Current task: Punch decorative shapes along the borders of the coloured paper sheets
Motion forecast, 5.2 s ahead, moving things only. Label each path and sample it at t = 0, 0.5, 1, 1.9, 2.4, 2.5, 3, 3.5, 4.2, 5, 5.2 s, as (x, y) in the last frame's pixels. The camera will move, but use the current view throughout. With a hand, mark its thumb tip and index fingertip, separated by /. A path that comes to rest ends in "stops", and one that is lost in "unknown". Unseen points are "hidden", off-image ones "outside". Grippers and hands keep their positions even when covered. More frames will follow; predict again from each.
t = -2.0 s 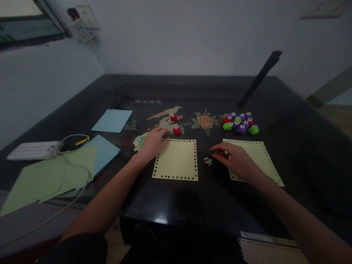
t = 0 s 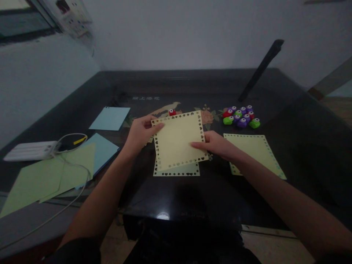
yellow paper sheet with punched border: (179, 139) (209, 143) (210, 144) (215, 138) (222, 131) (223, 131) (227, 130) (239, 124) (242, 121) (240, 121) (238, 123)
small red craft punch: (176, 125) (176, 125) (176, 125) (176, 125) (174, 126) (175, 126) (188, 131) (200, 149) stops
left hand: (165, 126)/(161, 126) (191, 150)/(192, 155) (192, 149)/(192, 154) (190, 135)/(189, 145) (180, 129)/(174, 124) (179, 129)/(175, 124) (194, 136)/(192, 128) (205, 152)/(202, 143) (205, 154)/(202, 146) stops
right hand: (190, 145)/(191, 147) (217, 148)/(213, 148) (218, 156)/(213, 150) (223, 150)/(219, 148) (229, 141)/(224, 141) (228, 141)/(223, 142) (230, 140)/(226, 137) (233, 139)/(230, 138) (231, 142)/(233, 148) (232, 141)/(231, 147) (229, 144)/(228, 145)

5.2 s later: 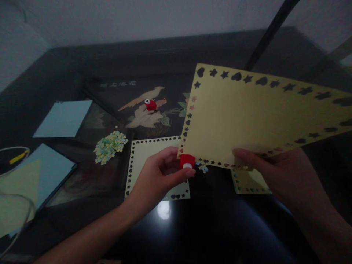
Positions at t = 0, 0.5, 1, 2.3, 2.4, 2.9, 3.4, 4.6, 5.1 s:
yellow paper sheet with punched border: (246, 117) (244, 121) (244, 120) (243, 124) (243, 124) (243, 124) (243, 124) (242, 120) (242, 120)
right hand: (233, 151)/(231, 152) (230, 152)/(227, 142) (230, 152)/(229, 145) (232, 151)/(231, 140) (232, 151)/(232, 139) (230, 151)/(231, 139) (232, 152)/(231, 140) (229, 152)/(233, 152) (229, 152)/(233, 148)

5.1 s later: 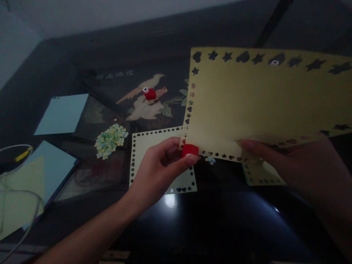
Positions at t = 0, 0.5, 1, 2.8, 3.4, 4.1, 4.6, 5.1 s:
yellow paper sheet with punched border: (257, 103) (257, 102) (257, 102) (221, 117) (231, 145) (231, 136) (231, 139) (231, 140)
small red craft punch: (190, 150) (190, 151) (190, 150) (197, 155) (210, 170) stops
left hand: (199, 157)/(197, 151) (200, 158)/(197, 151) (199, 157)/(197, 150) (208, 161)/(207, 156) (223, 182)/(222, 171) (226, 175)/(226, 167) (220, 173)/(223, 165) (221, 179)/(217, 163)
right hand: (241, 141)/(244, 137) (241, 141)/(246, 137) (240, 141)/(246, 137) (340, 189)/(318, 168) (209, 193)/(204, 169) (205, 177)/(208, 164) (203, 175)/(207, 165) unknown

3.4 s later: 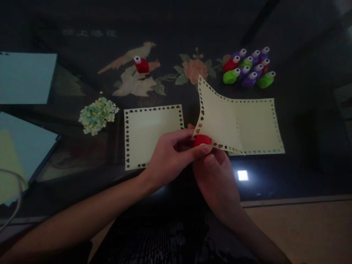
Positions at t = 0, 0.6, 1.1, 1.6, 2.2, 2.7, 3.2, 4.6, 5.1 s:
yellow paper sheet with punched border: (220, 123) (221, 115) (220, 118) (220, 118) (234, 115) stops
small red craft punch: (203, 141) (204, 138) (203, 138) (203, 139) (202, 139) (201, 142) (196, 140) (198, 143) (210, 157)
left hand: (213, 148)/(213, 142) (216, 143)/(216, 139) (211, 143)/(213, 138) (212, 147)/(209, 135) (210, 148)/(206, 136) (204, 152)/(206, 134) (192, 146)/(206, 129) (197, 150)/(206, 136) (213, 165)/(210, 146)
right hand: (204, 154)/(199, 139) (201, 144)/(202, 136) (198, 144)/(200, 137) unknown

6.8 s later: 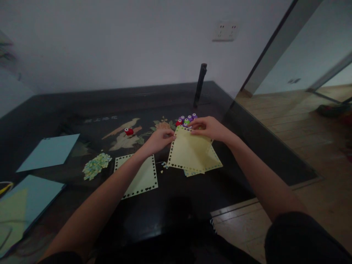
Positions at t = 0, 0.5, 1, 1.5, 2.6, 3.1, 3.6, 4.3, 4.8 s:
yellow paper sheet with punched border: (190, 150) (203, 149) (203, 148) (206, 148) (200, 152) (199, 154) stops
left hand: (177, 138)/(176, 141) (181, 140)/(181, 140) (182, 137)/(182, 134) (187, 162)/(183, 165) (188, 158)/(184, 163) stops
right hand: (191, 133)/(189, 128) (209, 142)/(210, 140) (210, 141)/(212, 138) (213, 142)/(215, 137) (210, 143)/(209, 138) (212, 146)/(209, 139) (211, 146)/(208, 141) (204, 154)/(202, 140) (202, 158)/(199, 143)

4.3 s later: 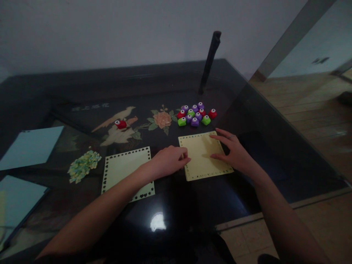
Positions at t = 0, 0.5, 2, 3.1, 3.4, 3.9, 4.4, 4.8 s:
pale green paper sheet with punched border: (125, 169) (125, 169) (125, 169) (129, 166) (142, 155) (146, 156) (121, 139) (41, 125)
left hand: (190, 160)/(185, 164) (191, 161)/(186, 165) (118, 162)/(120, 153) (104, 158)/(102, 155) (115, 159)/(118, 160) (137, 182)/(135, 190) (122, 162)/(125, 168) (74, 142)/(77, 139)
right hand: (211, 153)/(209, 137) (207, 158)/(205, 139) (162, 157)/(159, 151) (138, 160)/(141, 153) (157, 162)/(160, 160) (162, 159)/(165, 159) (156, 127)/(159, 141) (131, 128)/(132, 123)

